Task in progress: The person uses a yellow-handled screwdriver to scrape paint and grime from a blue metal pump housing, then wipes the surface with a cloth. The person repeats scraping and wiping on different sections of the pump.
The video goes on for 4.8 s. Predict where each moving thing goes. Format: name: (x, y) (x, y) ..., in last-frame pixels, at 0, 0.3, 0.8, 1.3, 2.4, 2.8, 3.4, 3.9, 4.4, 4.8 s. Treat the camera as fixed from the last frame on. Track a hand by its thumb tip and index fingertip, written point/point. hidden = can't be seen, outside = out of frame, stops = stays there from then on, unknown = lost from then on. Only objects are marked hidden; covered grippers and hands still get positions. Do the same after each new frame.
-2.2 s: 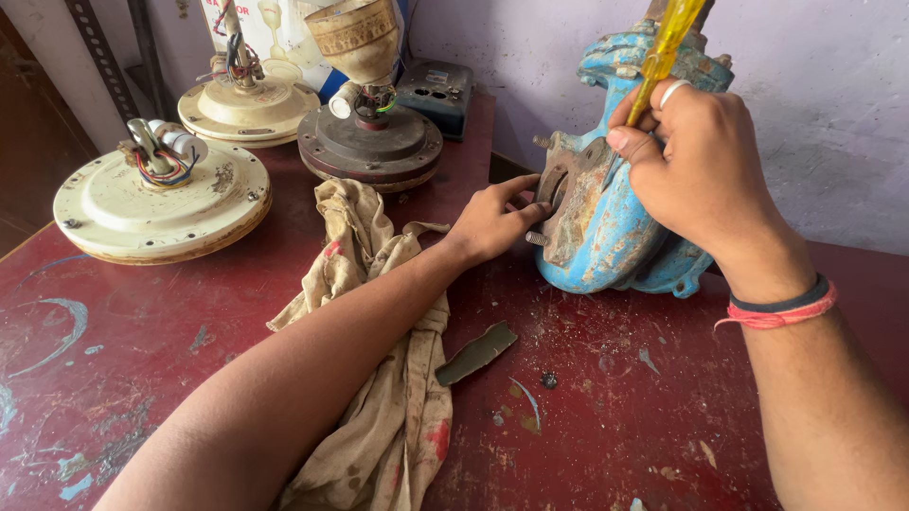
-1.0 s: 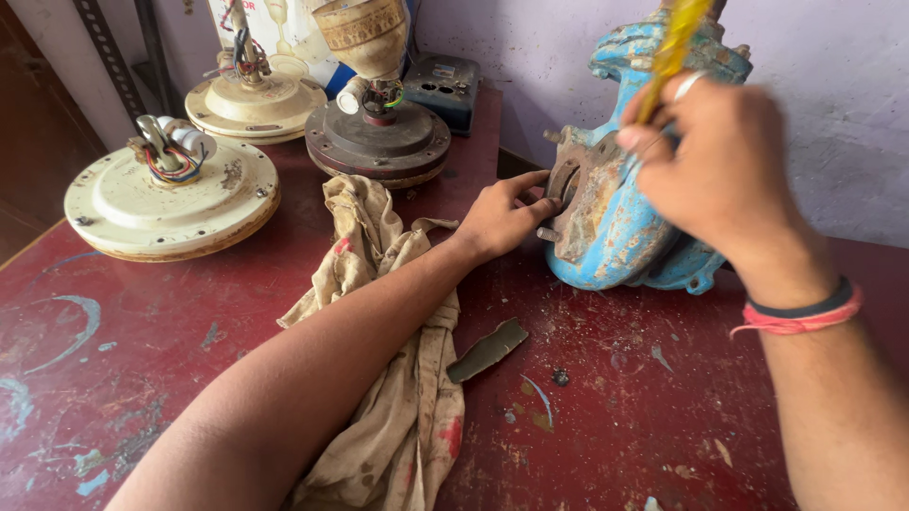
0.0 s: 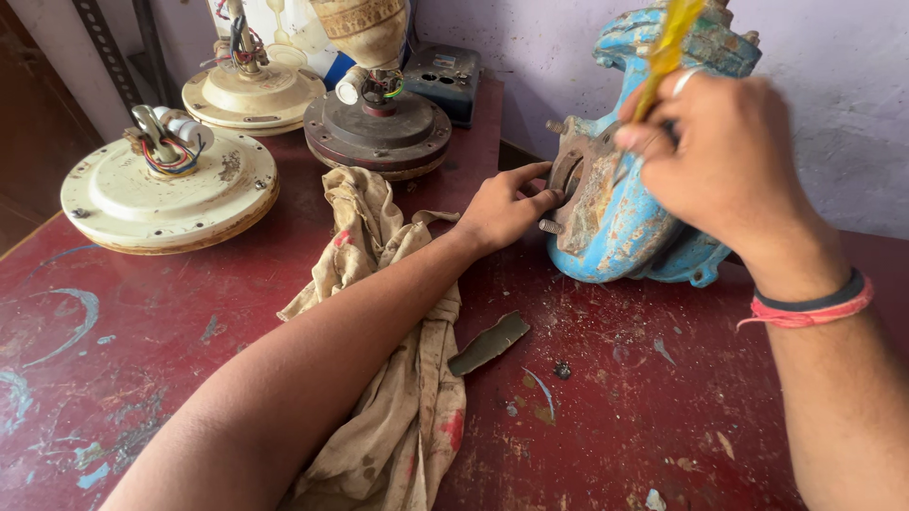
yellow-handled screwdriver: (653, 82) (668, 82) (667, 82) (668, 86) (641, 101) (635, 111) (696, 73) (691, 85) (682, 80) (669, 89)
right hand: (629, 130)/(635, 117) (630, 119)/(651, 111) (623, 131)/(644, 128) (635, 132)/(646, 125) (620, 147)/(622, 140) (620, 165)/(630, 152) (657, 108)/(670, 94) (644, 122)/(648, 121) (650, 126)/(655, 113) (644, 131)/(648, 124)

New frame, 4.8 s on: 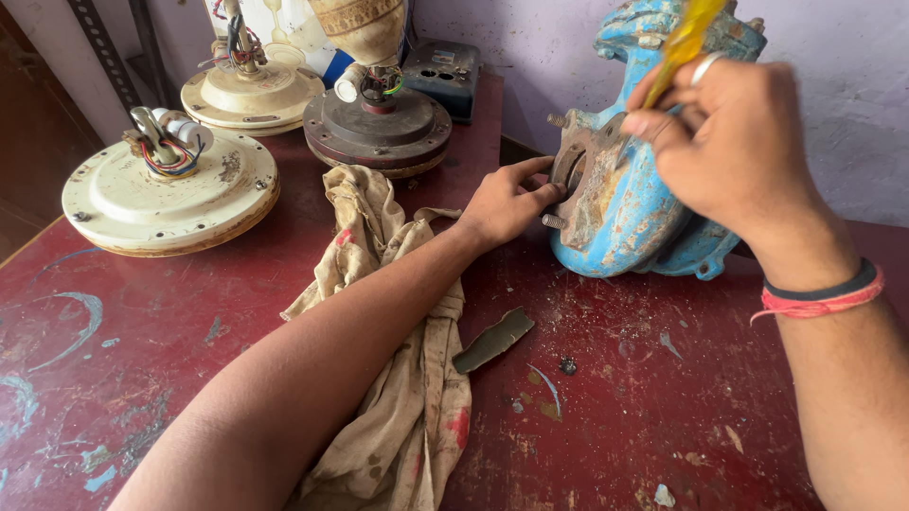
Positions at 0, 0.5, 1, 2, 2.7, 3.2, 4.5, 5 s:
yellow-handled screwdriver: (663, 80) (664, 77) (667, 74) (673, 74) (673, 74) (692, 66) stops
right hand: (639, 122)/(643, 115) (634, 111)/(639, 105) (632, 105)/(637, 100) (642, 116)/(635, 111) (647, 112)/(634, 111) (648, 101)/(632, 107) (643, 114)/(629, 116) (660, 103)/(647, 115)

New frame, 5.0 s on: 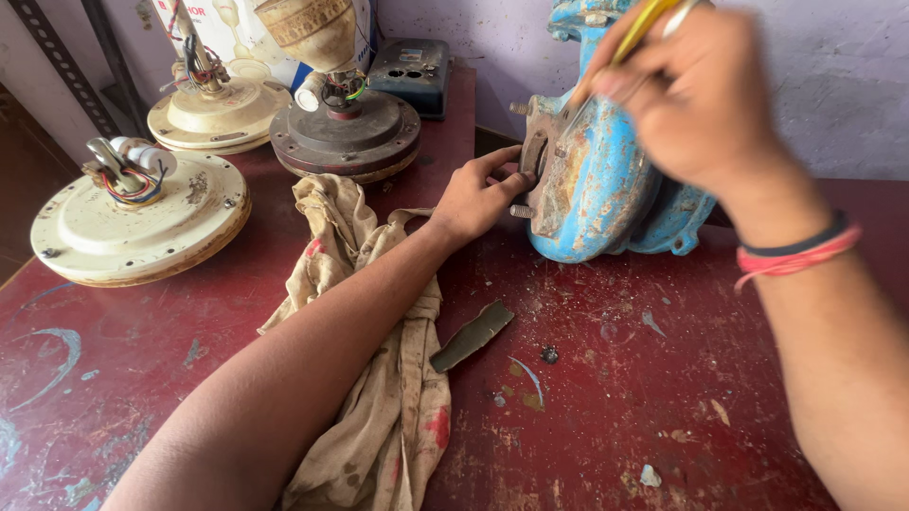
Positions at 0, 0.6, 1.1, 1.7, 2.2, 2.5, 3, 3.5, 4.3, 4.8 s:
yellow-handled screwdriver: (629, 43) (605, 57) (596, 66) (580, 322) (525, 302) (602, 143) (560, 67) (495, 34) (489, 45) (472, 39)
left hand: (528, 178)/(518, 150) (527, 177)/(517, 148) (526, 178)/(517, 150) (529, 179)/(522, 153) (502, 161)/(516, 135) (543, 203)/(553, 177) (562, 142)/(552, 122) (545, 100)/(542, 102) (540, 108)/(535, 102) (540, 105)/(535, 105)
right hand: (604, 81)/(593, 94) (587, 97)/(576, 100) (569, 99)/(571, 93) (519, 255)/(537, 241) (525, 252)/(529, 236) (560, 164)/(575, 160) (550, 135)/(551, 114) (624, 6)/(617, 31) (631, 7)/(630, 37) (635, 11)/(635, 38)

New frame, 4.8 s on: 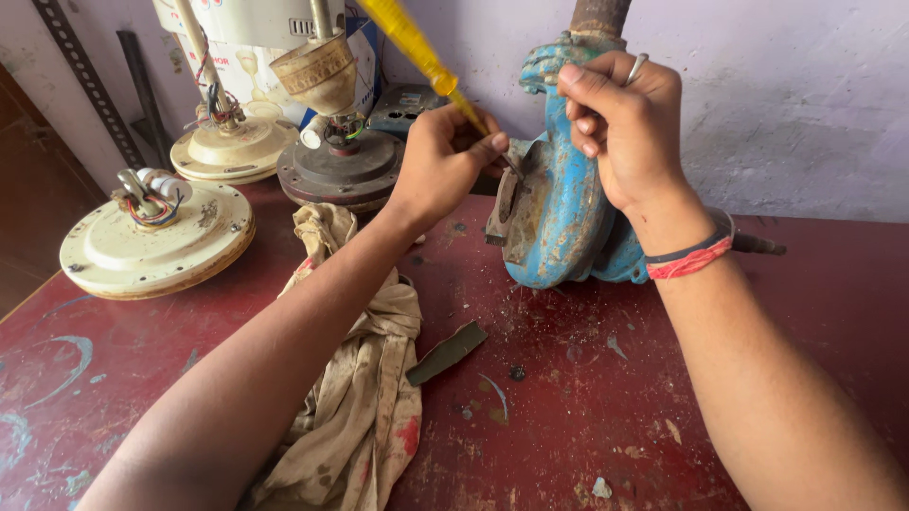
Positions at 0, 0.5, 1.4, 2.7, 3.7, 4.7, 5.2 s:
yellow-handled screwdriver: (449, 89) (486, 102) (444, 59) (460, 100) (474, 91) (573, 83) (564, 91)
left hand: (507, 143)/(503, 142) (518, 168)/(512, 164) (497, 126)/(493, 121) (517, 155)/(510, 150) (518, 156)/(515, 152) (511, 215)/(504, 180) (523, 236)/(509, 176)
right hand: (572, 72)/(575, 93) (570, 73)/(572, 95) (571, 74)/(571, 94) (569, 72)/(572, 94) (571, 74)/(573, 96) (563, 55)/(567, 46) (538, 69)/(544, 72)

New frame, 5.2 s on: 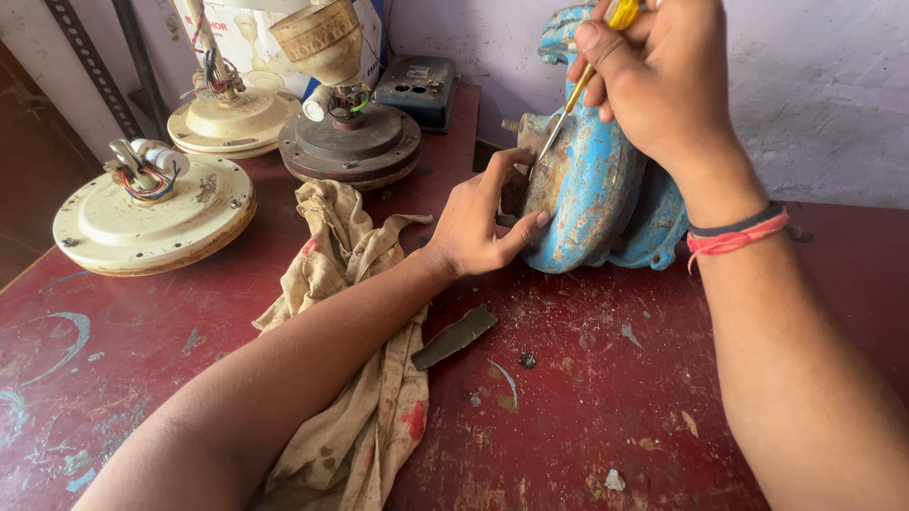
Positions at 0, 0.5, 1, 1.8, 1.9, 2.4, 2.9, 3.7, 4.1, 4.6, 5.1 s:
yellow-handled screwdriver: (596, 60) (583, 66) (596, 70) (601, 64) (578, 75) (581, 81) (581, 80) (565, 75) (574, 76) (616, 62) (650, 58)
left hand: (542, 220)/(528, 156) (542, 218)/(530, 155) (545, 217)/(532, 157) (542, 218)/(530, 156) (541, 219)/(529, 156) (543, 219)/(531, 156) (543, 218)/(529, 154) (541, 218)/(527, 157) (544, 217)/(529, 155) (482, 177)/(496, 156) (493, 187)/(507, 175)
right hand: (569, 34)/(575, 39) (559, 60)/(571, 64) (568, 44)/(579, 58) (578, 40)/(582, 57) (556, 54)/(564, 67) (559, 51)/(570, 60) (561, 47)/(574, 63) (547, 67)/(555, 84) (543, 71)/(551, 87) (619, 8)/(610, 29) (681, 7)/(675, 46)

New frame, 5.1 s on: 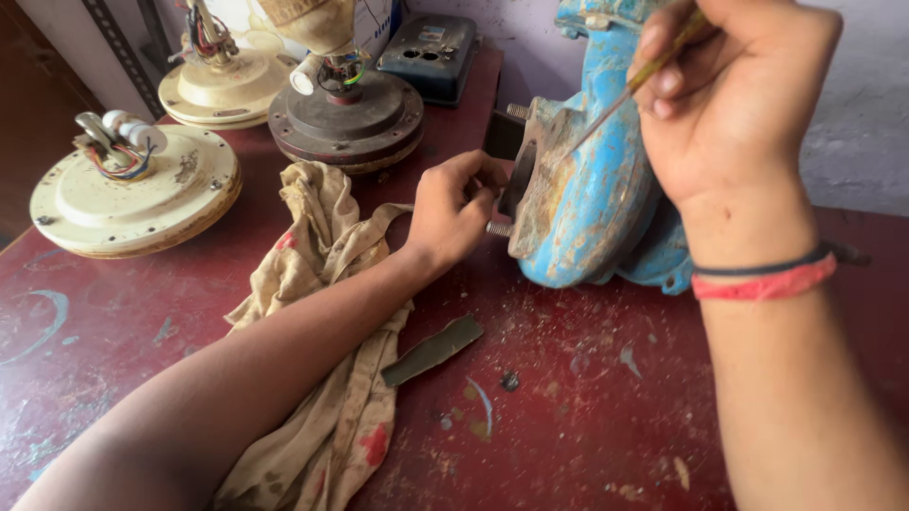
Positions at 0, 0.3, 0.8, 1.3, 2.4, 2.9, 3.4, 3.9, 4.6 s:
yellow-handled screwdriver: (668, 54) (724, 50) (733, 22) (765, 299) (793, 358) (791, 363) (793, 354) (806, 367) (774, 358)
stained beige cloth: (321, 363) (321, 363) (321, 363) (321, 363) (286, 401) (282, 410) (283, 369) (279, 399) (422, 416)
left hand: (482, 194)/(499, 180) (477, 214)/(492, 203) (475, 205)/(488, 192) (468, 199)/(480, 195) (353, 255)/(338, 259) (347, 168)/(334, 162) (217, 258)/(200, 238) (331, 278)/(340, 236) (546, 259)/(573, 184)
right hand: outside/(699, 40) (721, 7)/(701, 23) outside (729, 309)/(733, 319) (761, 358)/(723, 346) (757, 357)/(723, 348) (746, 343)/(738, 332) (757, 354)/(746, 343) (732, 355)/(715, 337)

